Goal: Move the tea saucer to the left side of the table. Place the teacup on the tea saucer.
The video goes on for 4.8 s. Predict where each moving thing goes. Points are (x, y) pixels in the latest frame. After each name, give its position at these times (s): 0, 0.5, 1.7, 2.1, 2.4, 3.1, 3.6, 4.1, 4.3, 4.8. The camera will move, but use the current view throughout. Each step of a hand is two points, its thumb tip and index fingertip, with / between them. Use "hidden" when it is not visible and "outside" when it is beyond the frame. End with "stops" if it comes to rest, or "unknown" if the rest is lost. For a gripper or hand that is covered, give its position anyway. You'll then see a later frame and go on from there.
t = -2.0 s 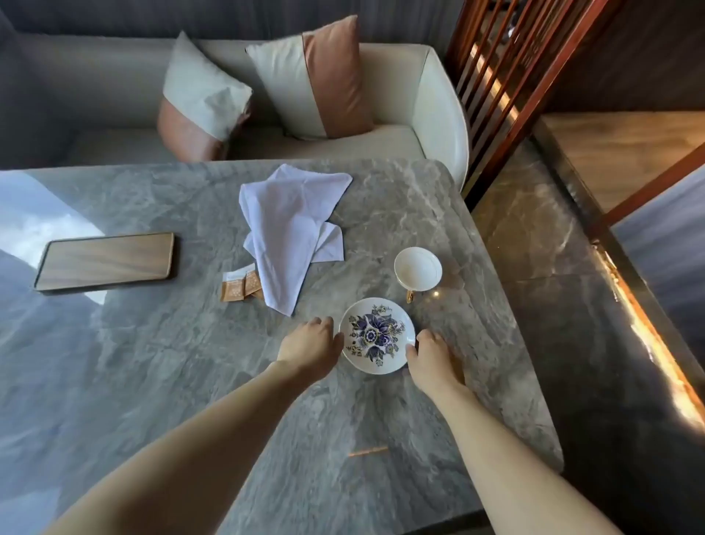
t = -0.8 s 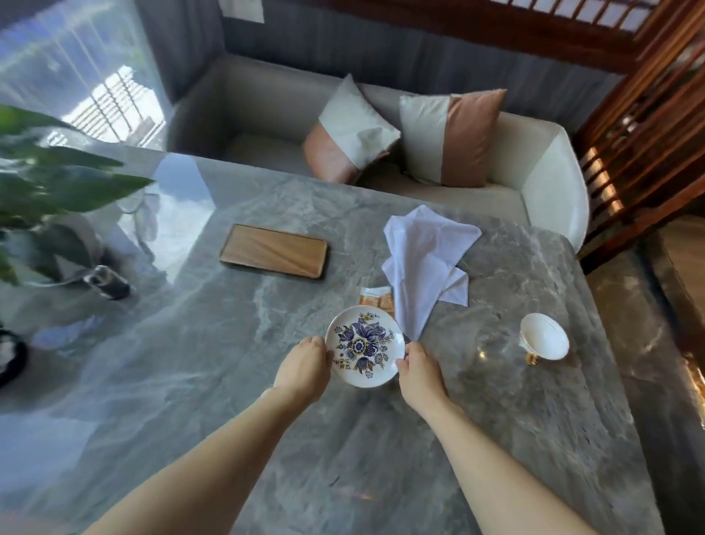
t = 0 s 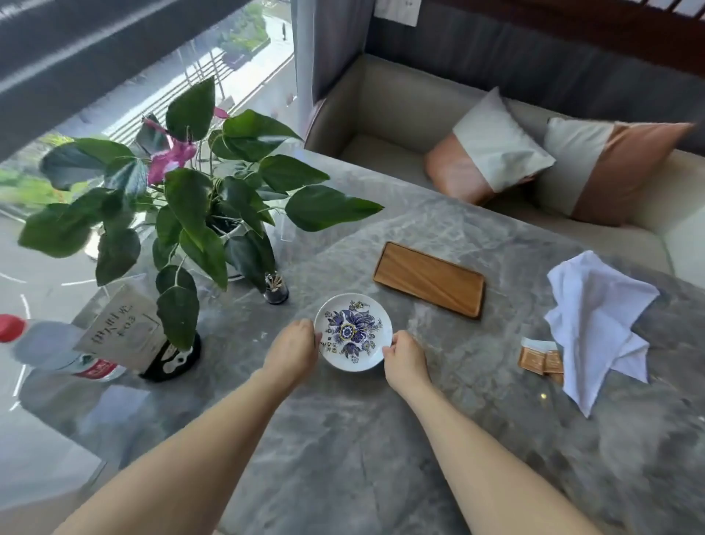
floral saucer: (352, 332) (344, 312) (341, 307) stops
white teacup with gold handle: outside outside outside outside outside outside (692, 423) (538, 360) (486, 344) (386, 316)
left hand: (318, 331)/(308, 336) (310, 307)/(301, 313) (456, 392)/(432, 388) (591, 447)/(560, 433) (636, 462)/(603, 448) (630, 471)/(589, 422) (578, 451)/(553, 404) (446, 409)/(411, 373) (398, 393)/(355, 364) (357, 371)/(307, 349)
right hand: (388, 348)/(391, 349) (376, 326)/(380, 327) (513, 391)/(520, 388) (668, 466)/(674, 465) outside outside outside/(700, 468) (568, 380)/(553, 385) (512, 358)/(504, 370) (412, 326)/(410, 342)

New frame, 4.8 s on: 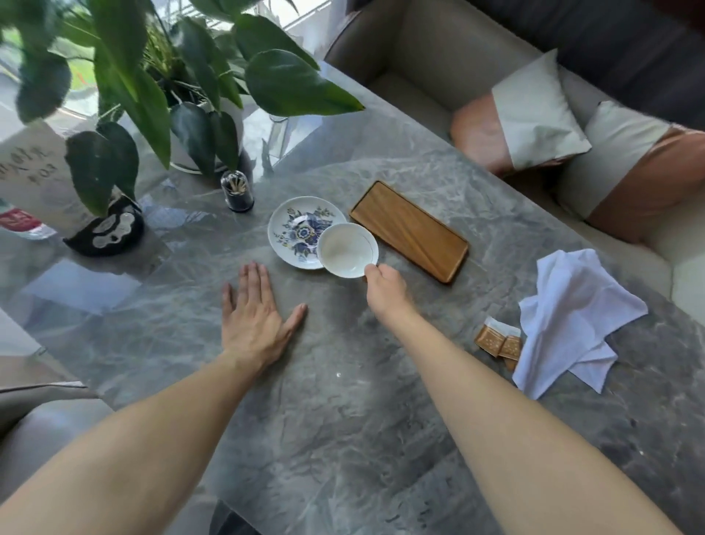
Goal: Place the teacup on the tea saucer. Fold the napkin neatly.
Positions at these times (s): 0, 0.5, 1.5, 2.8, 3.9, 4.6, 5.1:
white teacup with gold handle: (347, 250) (311, 222) stops
white cloth napkin: (575, 314) (575, 314) (575, 314) (575, 314) (682, 410) outside outside
left hand: (302, 300)/(257, 265) (300, 300)/(257, 267) (302, 303)/(261, 265) (507, 397)/(495, 363) outside outside outside
right hand: (372, 267)/(366, 285) (333, 236)/(328, 251) (370, 277)/(375, 280) (552, 399)/(547, 401) outside outside outside

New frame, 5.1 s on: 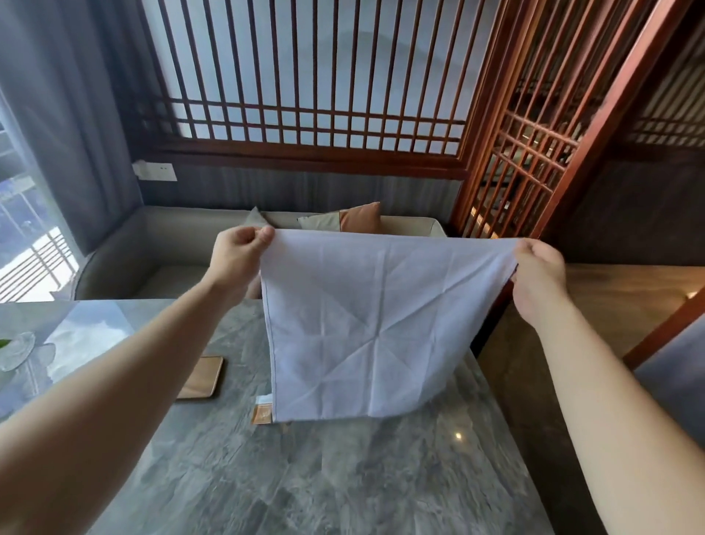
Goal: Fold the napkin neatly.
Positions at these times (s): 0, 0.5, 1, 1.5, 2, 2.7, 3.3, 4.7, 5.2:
white cloth napkin: (377, 322) (398, 333) (353, 484) (354, 485) (355, 476) (357, 476) (356, 479) (331, 466) (319, 458)
left hand: (272, 229)/(275, 246) (276, 289)/(275, 308) (232, 501)/(235, 514) (261, 435)/(255, 455) (282, 394)/(278, 407) (313, 422)/(305, 408) (314, 474)/(308, 438) (365, 402)/(357, 430) (299, 401)/(295, 416)
right hand: (520, 243)/(512, 235) (545, 332)/(536, 323) outside (468, 481)/(458, 486) (455, 436)/(452, 448) (413, 461)/(419, 441) (405, 497)/(426, 468) (357, 490)/(354, 482) (276, 483)/(278, 487)

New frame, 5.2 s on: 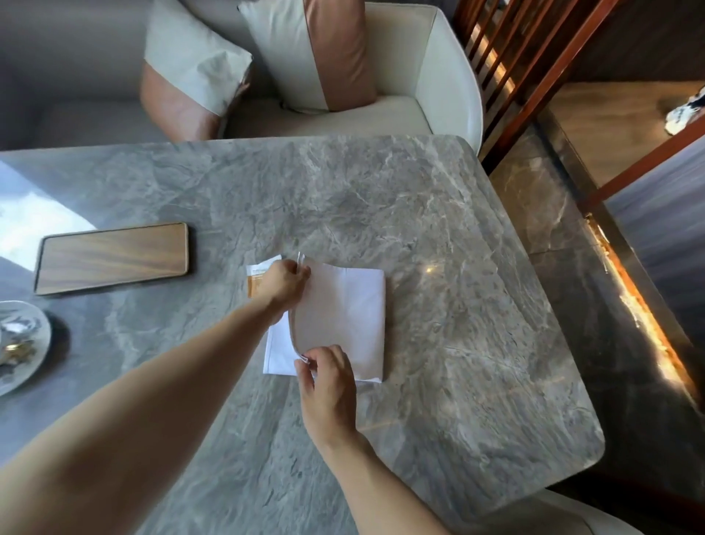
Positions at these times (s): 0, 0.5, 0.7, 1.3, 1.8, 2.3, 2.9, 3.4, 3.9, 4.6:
white cloth napkin: (333, 320) (327, 321) (326, 320) (326, 316) (327, 323) (325, 324) (326, 330) (325, 343) (326, 348) (332, 348)
left hand: (305, 268)/(303, 285) (286, 273)/(282, 287) (284, 279)/(276, 289) (316, 349)/(303, 311) (310, 294)/(298, 267) (313, 284)/(305, 262) (293, 286)/(299, 280) (279, 354)/(287, 349) (282, 379)/(286, 361) (317, 352)/(302, 315)
right hand: (301, 360)/(304, 364) (275, 363)/(279, 369) (263, 372)/(273, 373) (329, 351)/(350, 318) (372, 302)/(391, 280) (372, 280)/(375, 278) (380, 305)/(381, 300) (377, 362)/(375, 357) (373, 372)/(374, 363) (353, 354)/(375, 320)

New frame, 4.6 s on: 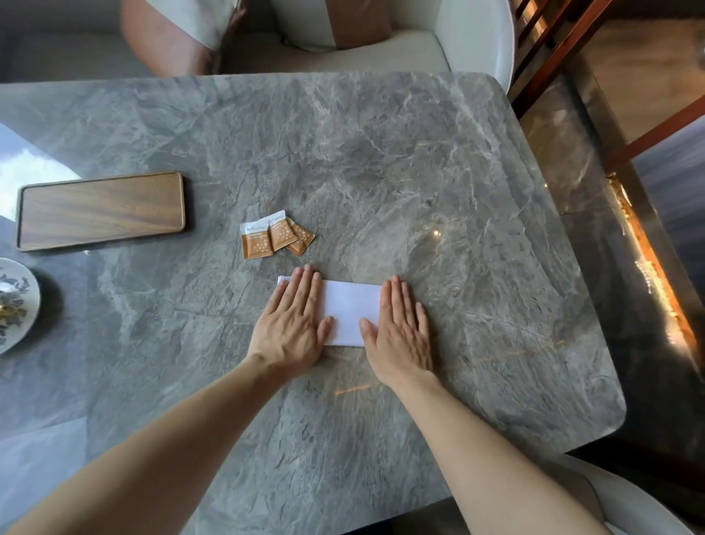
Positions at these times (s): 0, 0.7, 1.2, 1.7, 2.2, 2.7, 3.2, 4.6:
white cloth napkin: (344, 312) (344, 313) (323, 317) (301, 314) (306, 323) (306, 327) (271, 356) (5, 395)
left hand: (328, 316)/(311, 277) (341, 317)/(330, 279) (304, 310)/(298, 290) (270, 297)/(266, 326) (298, 330)/(281, 293) (300, 336)/(277, 300) (231, 336)/(238, 365) outside
right hand: (366, 319)/(390, 283) (375, 310)/(390, 314) (346, 325)/(352, 299) (289, 355)/(291, 332) (317, 329)/(318, 290) (318, 340)/(339, 323) (284, 335)/(294, 326) (16, 396)/(43, 363)

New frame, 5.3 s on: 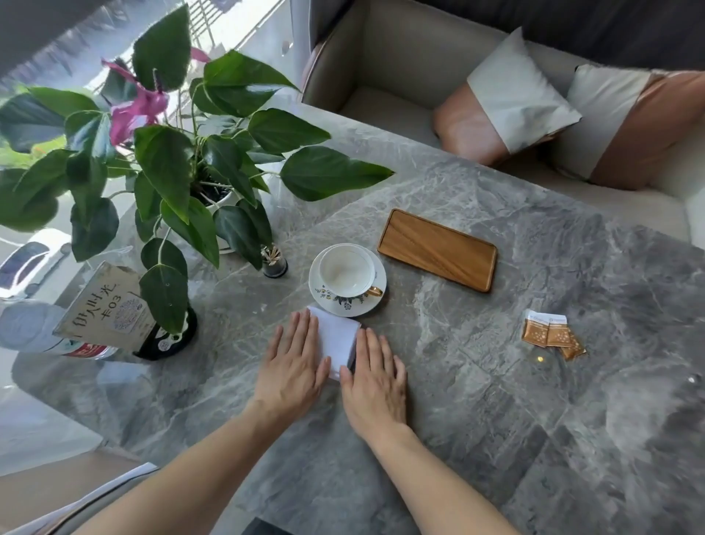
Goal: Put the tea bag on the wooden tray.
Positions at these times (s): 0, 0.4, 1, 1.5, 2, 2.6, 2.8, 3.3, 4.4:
white cloth napkin: (334, 343) (316, 339) stops
orange and white tea bags: (552, 334) (552, 334) (552, 334) (553, 331) (537, 332) (503, 329) (489, 329) (500, 331) (448, 259)
left hand: (325, 354)/(308, 317) (424, 367)/(402, 339) (548, 337)/(519, 331) (535, 332)/(524, 325) (524, 326)/(524, 327) (510, 329)/(505, 327) (498, 328)/(498, 325) (497, 329)/(497, 324) (453, 260)/(442, 254)
right hand: (347, 365)/(366, 333) (464, 377)/(476, 358) (592, 361)/(590, 360) (569, 331)/(577, 335) (554, 341)/(560, 345) (575, 341)/(578, 338) (566, 343)/(577, 343) (526, 341)/(527, 341) (489, 339)/(513, 316)

